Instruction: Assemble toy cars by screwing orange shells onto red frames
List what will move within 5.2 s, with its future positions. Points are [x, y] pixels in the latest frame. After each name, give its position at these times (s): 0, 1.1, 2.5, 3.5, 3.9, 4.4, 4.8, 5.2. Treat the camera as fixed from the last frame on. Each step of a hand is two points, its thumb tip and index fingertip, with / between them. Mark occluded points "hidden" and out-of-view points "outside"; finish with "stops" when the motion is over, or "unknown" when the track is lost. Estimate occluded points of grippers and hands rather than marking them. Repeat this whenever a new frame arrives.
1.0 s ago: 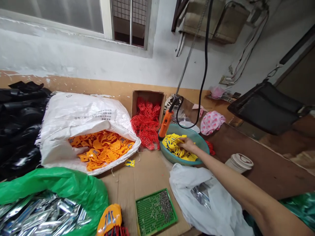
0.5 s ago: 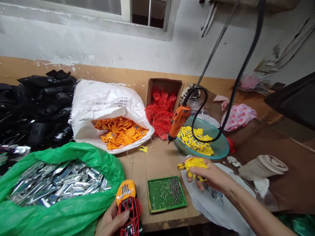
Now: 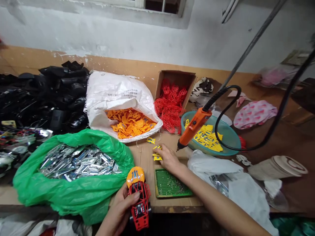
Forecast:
orange and red toy car: [139, 198] [142, 194] [146, 185] [143, 183] [146, 184] [144, 181] [146, 179] [147, 180]
yellow roof panel with blue print: hidden [158, 163] [151, 184] [150, 183] [155, 178] stops
left hand: [140, 192]/[141, 181] [143, 187]/[142, 178] [150, 178]/[145, 171] [149, 177]/[142, 171] [145, 176]/[142, 169] [151, 177]/[146, 169] [155, 179]/[149, 171] [154, 178]/[150, 171]
right hand: [162, 159]/[153, 153] [161, 157]/[157, 158] [154, 182]/[151, 178] [150, 190]/[147, 171] [155, 182]/[153, 168] [159, 181]/[155, 173] [158, 180]/[157, 170] [156, 180]/[156, 170]

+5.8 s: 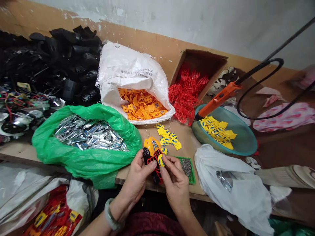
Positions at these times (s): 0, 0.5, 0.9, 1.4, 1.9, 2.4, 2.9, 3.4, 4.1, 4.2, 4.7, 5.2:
orange and red toy car: [154, 159] [153, 166] [157, 170] [153, 170] [153, 173] [156, 172] stops
orange electric screwdriver: [218, 100] [218, 100] [218, 100] [218, 100] [230, 101] [235, 143] [221, 148] [217, 148] [241, 145] [232, 145] [222, 147] [222, 148]
yellow roof panel with blue print: [161, 160] [156, 166] [158, 171] [154, 171] [155, 175] [157, 173] stops
left hand: [158, 160]/[153, 150] [161, 167]/[151, 153] [163, 170]/[156, 156] [158, 172]/[154, 156] [158, 176]/[156, 161] [161, 174]/[158, 160] stops
right hand: [163, 167]/[161, 156] [161, 170]/[160, 157] [162, 164]/[160, 154] [163, 166]/[158, 155] [207, 110]/[217, 101] [197, 142]/[200, 139] [190, 147]/[191, 144] [187, 147]/[188, 144] [195, 148]/[194, 142] [189, 149]/[188, 144] [182, 153]/[183, 146] unknown

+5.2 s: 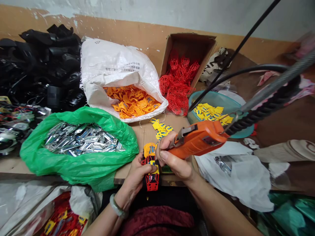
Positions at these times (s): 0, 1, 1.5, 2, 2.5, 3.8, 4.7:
orange electric screwdriver: [206, 135] [209, 135] [218, 133] [216, 143] [213, 147] [215, 136] [230, 135]
left hand: [157, 167]/[154, 154] [157, 167]/[153, 155] [156, 165]/[152, 154] [156, 164]/[152, 154] [156, 164]/[152, 153] [156, 164]/[150, 153] [154, 160]/[150, 152]

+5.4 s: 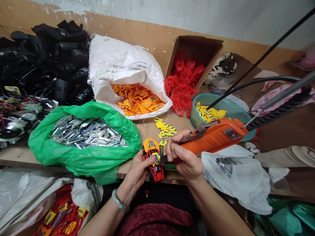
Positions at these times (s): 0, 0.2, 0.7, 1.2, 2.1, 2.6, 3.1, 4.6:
orange and red toy car: [154, 160] [154, 160] [154, 159] [153, 159] [154, 159] [153, 160] [153, 161] [145, 177]
orange electric screwdriver: [211, 137] [210, 137] [210, 137] [211, 138] [212, 142] [208, 146] [202, 152] [219, 95]
yellow roof panel with blue print: [156, 158] [156, 158] [155, 157] [155, 157] [156, 158] [155, 158] hidden [140, 176]
left hand: [157, 156]/[153, 149] [157, 156]/[153, 149] [156, 154]/[154, 148] [154, 152]/[153, 148] [156, 154]/[153, 149] [156, 154]/[153, 148] [157, 155]/[154, 149] [145, 179]/[144, 160]
right hand: [177, 146]/[176, 140] [176, 145]/[176, 140] [174, 145]/[175, 139] [175, 146]/[176, 139] [175, 149]/[175, 143] [169, 153]/[172, 148] [162, 161]/[164, 154] [222, 167]/[219, 159]

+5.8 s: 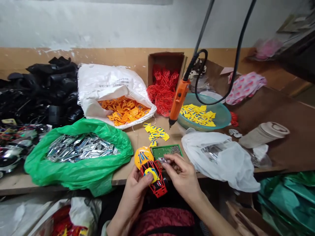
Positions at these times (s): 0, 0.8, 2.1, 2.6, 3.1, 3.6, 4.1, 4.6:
orange and red toy car: [151, 172] [146, 174] [143, 175] [142, 177] [144, 177] [143, 173] [141, 174] [137, 171]
yellow roof panel with blue print: [152, 174] [148, 176] [145, 176] [143, 176] [143, 178] [145, 174] [145, 171] [146, 171]
small chrome trim piece: [163, 160] [154, 163] [151, 166] [150, 166] [152, 167] [149, 169] [145, 167] [141, 171]
left hand: [153, 172]/[150, 159] [149, 174]/[146, 162] [146, 173]/[144, 163] [143, 172]/[143, 164] [144, 173]/[146, 168] [146, 171]/[141, 160] [140, 172]/[137, 165] [142, 171]/[140, 165]
right hand: [164, 162]/[161, 158] [160, 164]/[156, 163] [153, 169]/[153, 166] [152, 167]/[152, 165] [154, 167]/[155, 166] [153, 173]/[150, 172] [151, 175]/[145, 172] [147, 177]/[138, 176]

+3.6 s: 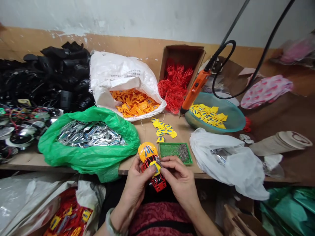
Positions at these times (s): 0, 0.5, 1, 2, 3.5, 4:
orange and red toy car: [152, 167] [149, 167] [146, 163] [151, 166] [154, 168] [154, 167]
orange electric screwdriver: [195, 90] [195, 90] [195, 90] [195, 90] [211, 121] [202, 128]
yellow roof panel with blue print: [155, 168] [154, 164] [156, 165] [158, 165] stops
small chrome trim piece: [158, 163] [155, 161] [151, 164] [152, 166] stops
right hand: [162, 168]/[160, 166] [161, 169]/[156, 165] [157, 171]/[148, 168] [160, 163]/[158, 156] [187, 126]/[189, 123] [180, 132]/[182, 130]

